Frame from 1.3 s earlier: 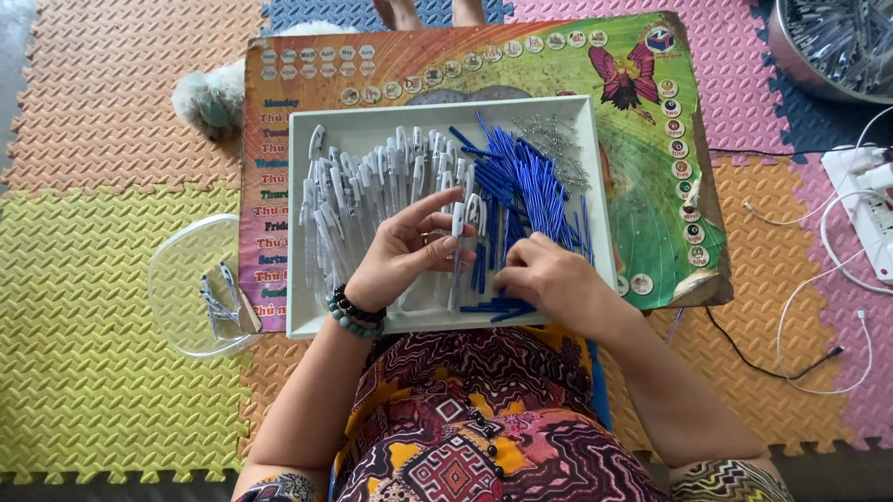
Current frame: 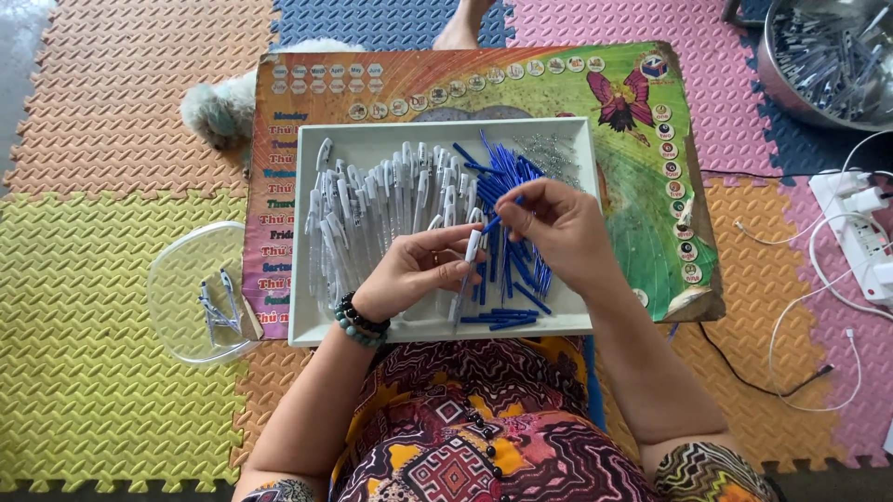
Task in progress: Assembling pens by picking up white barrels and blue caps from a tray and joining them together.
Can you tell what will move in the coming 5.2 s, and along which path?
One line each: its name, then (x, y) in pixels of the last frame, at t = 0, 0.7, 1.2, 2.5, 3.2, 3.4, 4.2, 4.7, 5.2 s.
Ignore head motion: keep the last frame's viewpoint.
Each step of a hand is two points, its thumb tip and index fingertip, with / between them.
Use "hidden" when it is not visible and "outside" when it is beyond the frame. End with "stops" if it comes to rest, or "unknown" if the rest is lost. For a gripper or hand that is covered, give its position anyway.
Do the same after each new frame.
white and clear pen barrel: (465, 275) (464, 277) (465, 274) (412, 258) (233, 299) stops
white and clear pen barrel: hidden hidden hidden (454, 283) (454, 283) (454, 283) (464, 255) (372, 275) (378, 262)
left hand: (463, 266)/(474, 225) (460, 262)/(474, 230) (458, 260)/(471, 230) (411, 249)/(418, 217) (178, 287)/(148, 272) (263, 237)/(260, 219) (437, 309)/(427, 296) (329, 229)/(342, 225) (353, 228)/(363, 231)
right hand: (504, 210)/(504, 207) (490, 198)/(491, 185) (494, 199)/(492, 191) (524, 186)/(522, 174) (582, 206)/(577, 191) (577, 205)/(580, 199) (566, 201)/(577, 199) (508, 259)/(505, 245) (431, 282)/(424, 271)

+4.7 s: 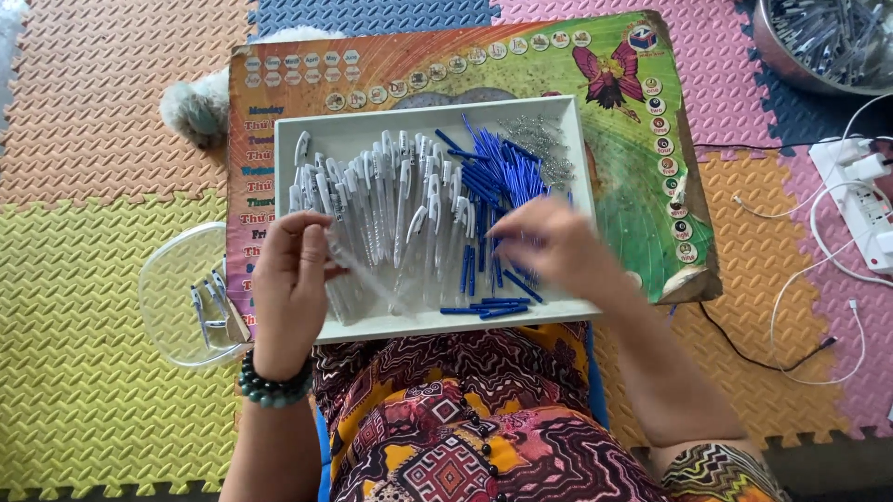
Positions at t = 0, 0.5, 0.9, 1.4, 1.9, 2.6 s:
white and clear pen barrel: (361, 272) (369, 258) (374, 268) (426, 252) (461, 260) (453, 266)
left hand: (314, 228)/(328, 222) (341, 224)/(352, 227) (342, 219)/(358, 198) (406, 206)/(433, 209) (464, 236)/(472, 207) (456, 242)/(463, 215)
right hand: (500, 251)/(496, 237) (424, 277)/(417, 266) (554, 174)/(556, 169) (557, 161)/(562, 156) (561, 152)/(565, 149) (561, 148)/(577, 149)

